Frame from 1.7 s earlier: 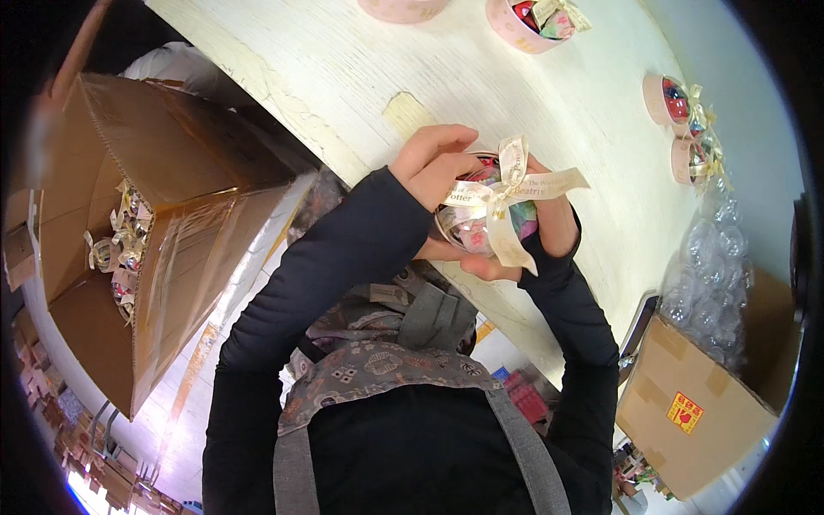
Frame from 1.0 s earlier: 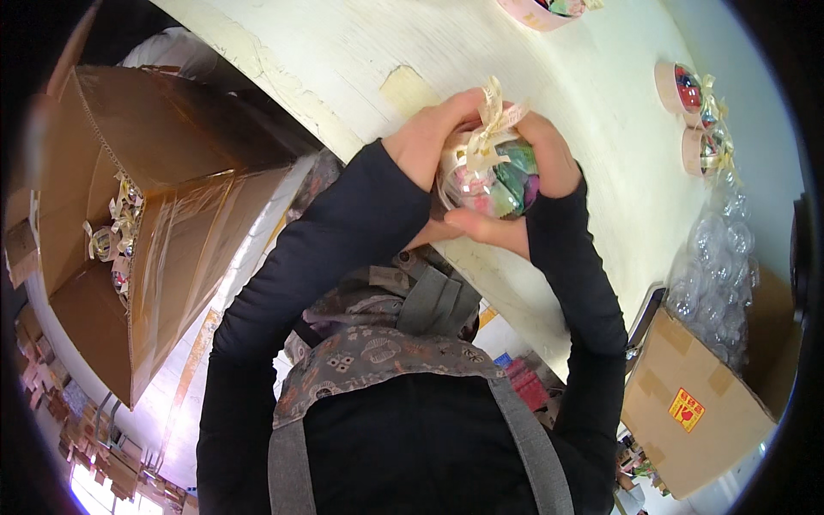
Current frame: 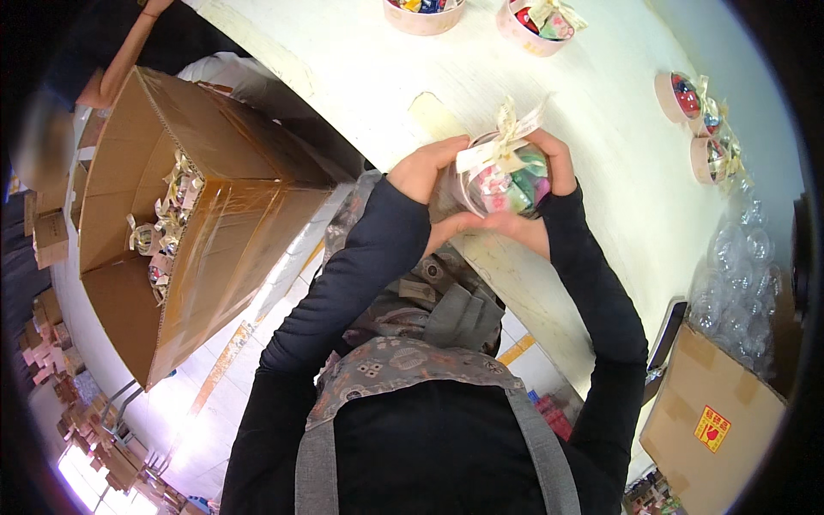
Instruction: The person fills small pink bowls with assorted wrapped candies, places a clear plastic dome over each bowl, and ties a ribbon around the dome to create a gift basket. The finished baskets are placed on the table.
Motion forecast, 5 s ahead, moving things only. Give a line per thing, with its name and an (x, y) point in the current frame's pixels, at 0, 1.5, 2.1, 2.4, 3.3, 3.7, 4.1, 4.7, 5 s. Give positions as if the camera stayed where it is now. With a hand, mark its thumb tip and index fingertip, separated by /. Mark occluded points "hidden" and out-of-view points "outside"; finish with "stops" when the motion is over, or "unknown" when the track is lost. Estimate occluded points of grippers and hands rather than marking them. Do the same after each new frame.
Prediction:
pink candy bowl with clear dome and bow: (502, 176) (484, 159) (482, 157) (475, 152) (512, 201) (517, 199) (615, 153) (629, 97) (629, 97)
pink bowl of green, red and pink candies with bow: (537, 24) (537, 24) (537, 24) (537, 24) (537, 24) (537, 24) (537, 24) (537, 24) (509, 25)
left hand: (478, 221)/(459, 141) (487, 200)/(480, 98) (489, 214)/(457, 76) (496, 216)/(473, 94) (495, 242)/(481, 120) (498, 236)/(476, 118) (508, 193)/(490, 83) (517, 52)/outside (515, 32)/outside
right hand: (486, 219)/(522, 126) (493, 194)/(511, 112) (494, 204)/(537, 129) (489, 203)/(520, 135) (509, 193)/(503, 164) (506, 182)/(504, 158) (619, 165)/(647, 131) (748, 172)/(764, 181) (717, 172)/(729, 183)

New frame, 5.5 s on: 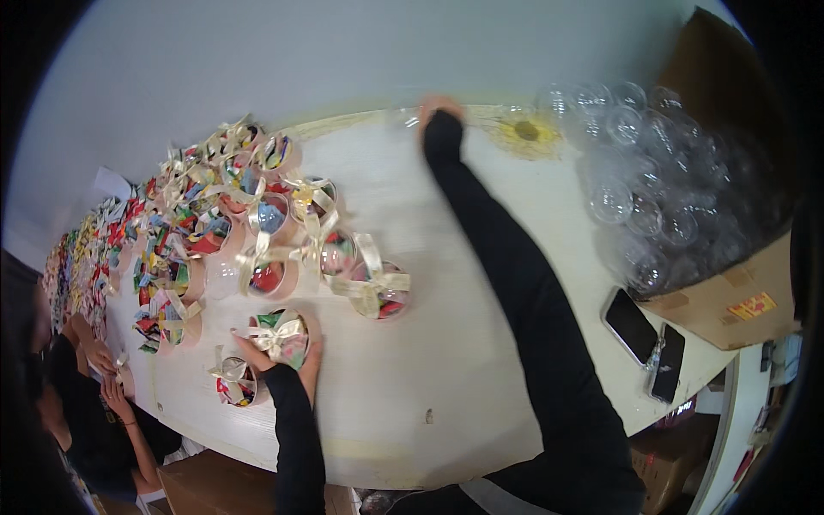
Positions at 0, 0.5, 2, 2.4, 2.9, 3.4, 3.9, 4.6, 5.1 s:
pink bowl of green, red and pink candies with bow: (282, 340) (300, 335) (345, 452) (348, 453) (350, 450) (353, 437) (354, 437) (355, 426) (365, 429)
clear plastic dome: hidden (423, 187) (415, 431) (412, 432) (400, 436) (386, 441) (386, 441) (386, 441) (452, 395)
pink and green wrapped candy: hidden hidden (359, 471) (359, 471) (359, 471) (359, 471) (357, 453) (383, 431) (383, 431)
left hand: (228, 328)/(241, 316) (245, 325)/(263, 310) (365, 482)/(292, 433) (347, 460)/(326, 442) (340, 462)/(316, 442) (315, 443)/(316, 435) (323, 432)/(317, 415) (329, 435)/(319, 413) (336, 436)/(328, 418)
right hand: (420, 105)/(423, 106) (420, 177)/(413, 167) (426, 442)/(402, 416) (423, 434)/(399, 417) (344, 431)/(340, 424) (310, 419)/(314, 410) (373, 453)/(353, 444) (407, 425)/(382, 397) (451, 406)/(464, 363)

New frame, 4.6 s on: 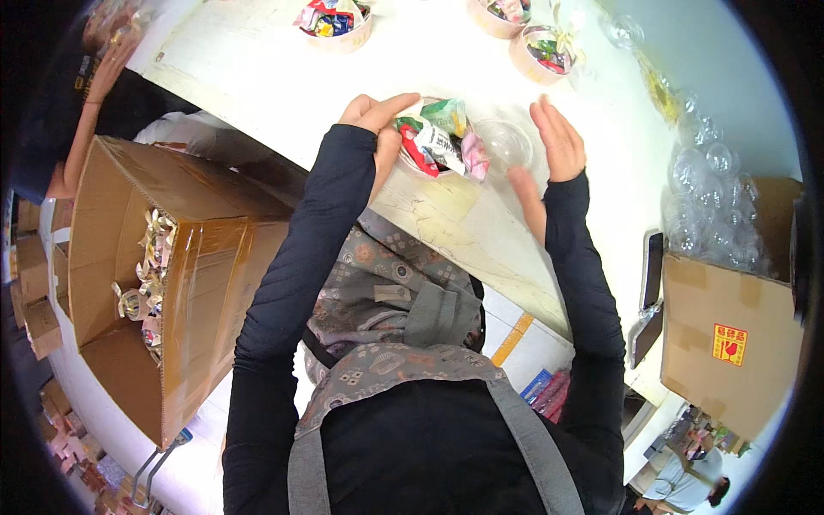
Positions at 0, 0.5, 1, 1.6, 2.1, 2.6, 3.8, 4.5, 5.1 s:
pink bowl of green, red and pink candies with bow: (433, 139) (446, 147) (431, 143) (443, 147) (430, 147) (437, 142) (418, 158) (400, 140) (391, 136)
clear plastic dome: (501, 148) (559, 173) (516, 177) hidden hidden (530, 132) (425, 158) (407, 139) (395, 134)
pink and green wrapped candy: (474, 157) (474, 157) (480, 147) (452, 133) (442, 138) (453, 128) hidden hidden hidden
left hand: (392, 130)/(407, 98) (406, 134)/(412, 110) (382, 128)/(392, 90) (428, 145)/(440, 131) (433, 146)/(445, 125) (427, 156)/(437, 137) (382, 126)/(390, 101) (387, 135)/(382, 89) (382, 183)/(347, 95)
right hand: (500, 169)/(525, 112) (540, 189)/(584, 156) (472, 176)/(488, 147) (458, 153)/(462, 135) (443, 164)/(451, 146) (523, 151)/(544, 94) (407, 197)/(411, 141) (385, 173)/(390, 90) (378, 174)/(374, 90)

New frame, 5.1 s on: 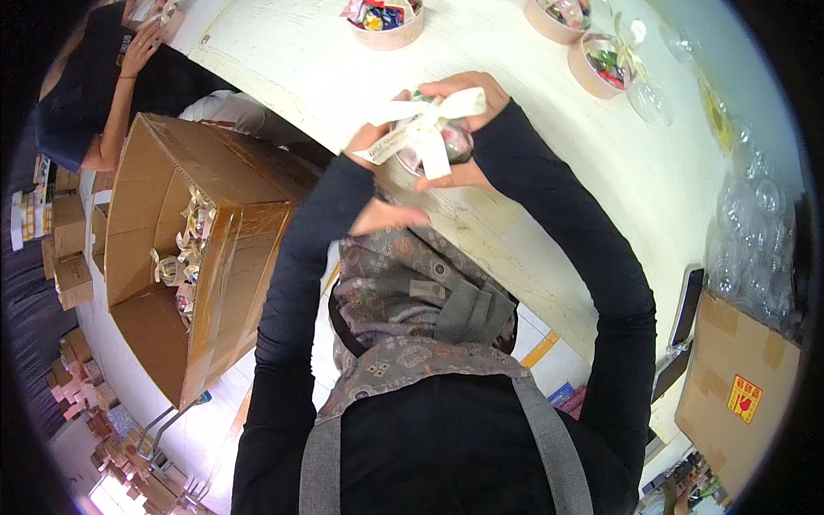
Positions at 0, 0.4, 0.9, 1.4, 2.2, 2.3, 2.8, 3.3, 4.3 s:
pink bowl of green, red and pink candies with bow: (434, 139) (451, 170) (446, 171) (442, 163) (454, 177) (452, 175) (454, 171) (461, 167) (477, 149)
clear plastic dome: (438, 139) (451, 173) (446, 175) (442, 165) (454, 179) (452, 178) (455, 177) (461, 170) (481, 147)
left hand: (422, 189)/(389, 94) (455, 203)/(428, 122) (445, 183)/(431, 137) (436, 172)/(427, 125) (451, 180)/(447, 136) (448, 173)/(446, 137) (452, 186)/(446, 136) (448, 192)/(451, 160) (479, 180)/(446, 68)
right hand: (420, 176)/(418, 89) (451, 148)/(440, 127) (445, 228)/(445, 151) (449, 186)/(439, 135) (459, 200)/(458, 152) (459, 198)/(458, 153) (458, 219)/(459, 154) (449, 199)/(459, 124) (472, 152)/(459, 120)

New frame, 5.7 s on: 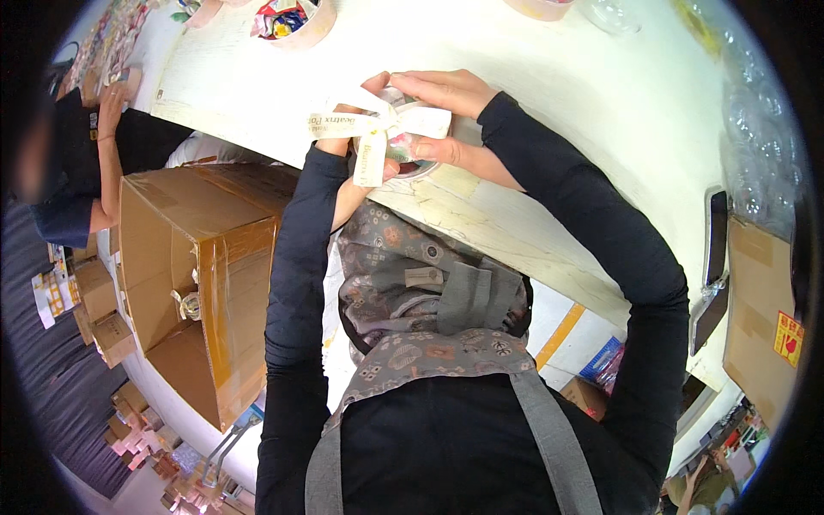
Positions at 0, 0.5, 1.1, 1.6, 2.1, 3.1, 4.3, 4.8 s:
pink bowl of green, red and pink candies with bow: (399, 133) (399, 129) (408, 136) (399, 140) (589, 47) (632, 35) stops
pink bowl of red, blue and yellow candies with bow: (294, 19) (294, 19) (294, 19) (294, 19) (299, 45) (372, 81) hidden (389, 105)
clear plastic dome: (399, 135) (406, 138) (423, 173) (432, 162) (581, 76) (643, 38) stops
clear plastic dome: hidden hidden hidden hidden hidden hidden (403, 53) outside
clear plastic dome: hidden hidden hidden hidden hidden outside (546, 23) (538, 16)
left hand: (415, 178)/(370, 70) (432, 207)/(384, 86) (438, 236)/(406, 125) (412, 140)/(412, 107) (264, 25)/(277, 30) (362, 90)/(342, 34) (475, 90)/outside (466, 25)/outside
right hand: (410, 152)/(391, 81) (428, 179)/(407, 98) (474, 186)/(435, 143) (441, 210)/(418, 120) (568, 100)/(607, 34) outside (585, 65)/(606, 63) (510, 43)/(512, 30)

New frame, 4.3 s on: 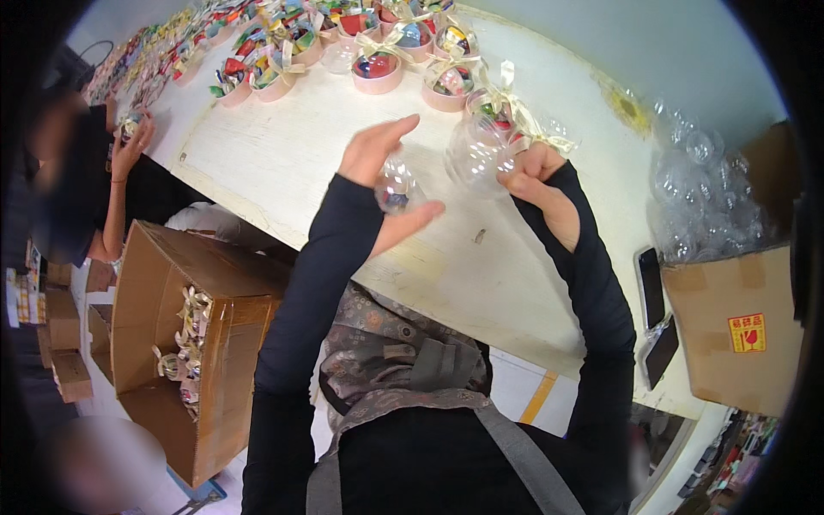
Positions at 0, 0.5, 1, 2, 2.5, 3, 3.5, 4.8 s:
pink bowl of red, blue and yellow candies with bow: hidden (376, 213) (376, 213) (376, 213) (382, 220) (393, 238) (381, 246) (369, 271)
clear plastic dome: (397, 184) (424, 129) (391, 121) (370, 135) (360, 143) stops
clear plastic dome: (480, 160) (486, 140) (477, 139) (416, 158) stops
clear plastic dome: (551, 127) (551, 127) (551, 127) (387, 135) (444, 231) (431, 231) (422, 243) (416, 253)
left hand: (437, 205)/(421, 123) (433, 156)/(431, 93) (393, 150)/(398, 103) (366, 105)/(371, 148) (372, 201)/(351, 197) (359, 222)/(362, 240) (348, 228)/(358, 236) (346, 271)/(325, 252)
right hand: (507, 181)/(522, 176) (463, 165)/(464, 155) (464, 166)/(472, 155) (454, 160)/(473, 102) (441, 239)/(439, 195) (408, 258)/(420, 197) (399, 278)/(402, 210) (392, 303)/(399, 229)

